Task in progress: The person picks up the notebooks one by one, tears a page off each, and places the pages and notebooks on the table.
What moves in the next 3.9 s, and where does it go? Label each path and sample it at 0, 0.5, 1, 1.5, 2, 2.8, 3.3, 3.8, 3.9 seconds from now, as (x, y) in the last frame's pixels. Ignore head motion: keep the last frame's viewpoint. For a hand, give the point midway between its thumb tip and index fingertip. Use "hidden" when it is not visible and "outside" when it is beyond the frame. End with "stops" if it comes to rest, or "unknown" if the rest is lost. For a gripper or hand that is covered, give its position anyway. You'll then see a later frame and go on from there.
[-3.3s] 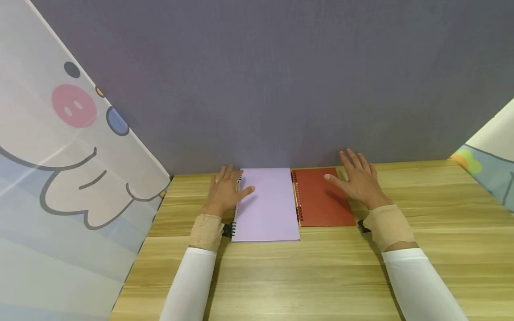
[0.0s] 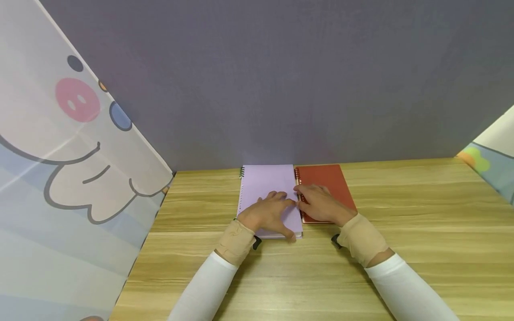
left hand: (297, 224) (292, 225) (287, 224) (283, 219) (287, 187) (281, 179) (270, 171) (251, 164) (247, 163)
right hand: (297, 198) (296, 197) (296, 196) (292, 193) (289, 182) (280, 202) (284, 230) stops

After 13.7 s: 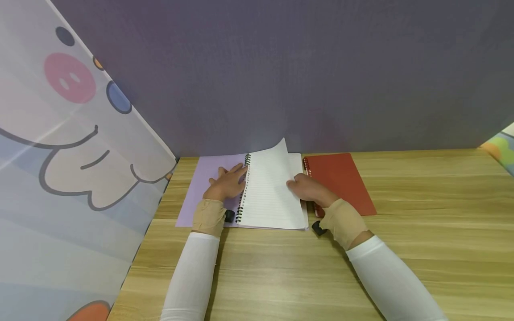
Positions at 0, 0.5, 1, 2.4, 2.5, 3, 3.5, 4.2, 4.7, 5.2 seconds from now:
right hand: (291, 185) (292, 188) (292, 188) (291, 192) (291, 192) (291, 193) (290, 195) (291, 198) (291, 203) (294, 199)

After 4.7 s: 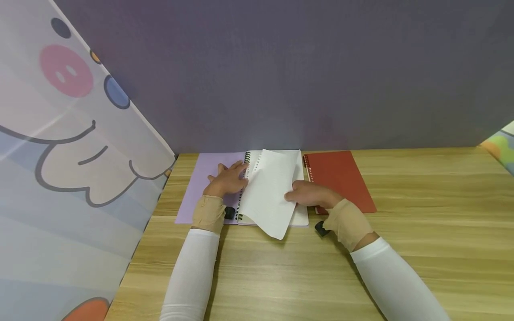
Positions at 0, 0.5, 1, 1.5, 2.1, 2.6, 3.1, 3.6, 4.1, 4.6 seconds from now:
left hand: (245, 171) (245, 171) (245, 171) (246, 173) (248, 183) stops
right hand: (291, 200) (294, 197) (293, 192) (295, 205) (293, 213) (296, 217) (298, 219) (297, 219) (299, 221) (300, 223)

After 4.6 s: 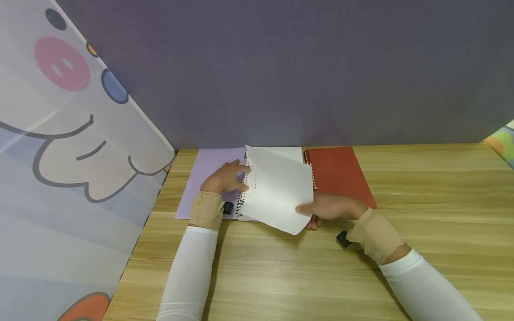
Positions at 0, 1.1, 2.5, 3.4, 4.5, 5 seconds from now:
white lined notebook page: (278, 190) (279, 194) (282, 197) (289, 195) (291, 201) (282, 202)
right hand: (301, 220) (305, 220) (307, 219) (310, 219) (313, 215) (302, 217)

